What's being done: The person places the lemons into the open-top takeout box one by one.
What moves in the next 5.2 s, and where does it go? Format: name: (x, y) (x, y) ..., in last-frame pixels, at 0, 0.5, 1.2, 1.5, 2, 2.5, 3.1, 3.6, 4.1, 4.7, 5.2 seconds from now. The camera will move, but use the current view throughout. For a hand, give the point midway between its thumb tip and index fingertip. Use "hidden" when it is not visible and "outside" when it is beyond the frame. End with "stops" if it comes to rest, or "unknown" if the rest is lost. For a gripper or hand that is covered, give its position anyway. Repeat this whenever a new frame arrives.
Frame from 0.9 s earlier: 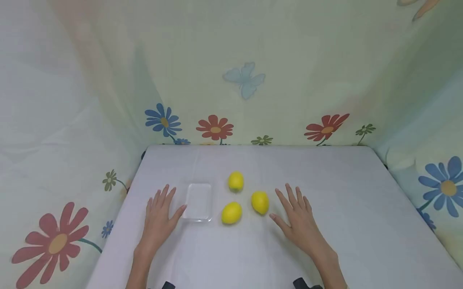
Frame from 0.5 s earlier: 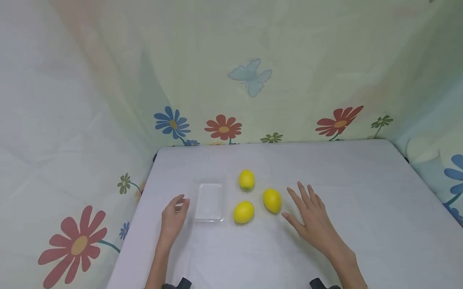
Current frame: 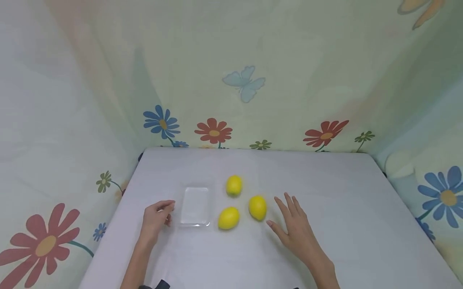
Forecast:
yellow lemon: (258, 207) (258, 207) (258, 206) (257, 207) (256, 203) (219, 200) (186, 211) (186, 215) stops
right hand: (283, 211) (271, 208) (264, 204) (263, 204) (262, 200) (225, 199) (193, 211) (191, 214) (196, 214) (232, 217) (235, 218)

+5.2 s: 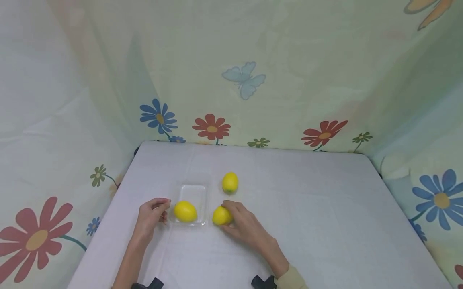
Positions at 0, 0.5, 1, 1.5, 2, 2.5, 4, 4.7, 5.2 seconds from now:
yellow lemon: (223, 215) (222, 215) (222, 215) (212, 203) (190, 190) (188, 195) stops
right hand: (232, 216) (228, 218) (229, 216) (218, 203) (195, 190) (193, 193) (223, 186) (232, 178) (232, 180)

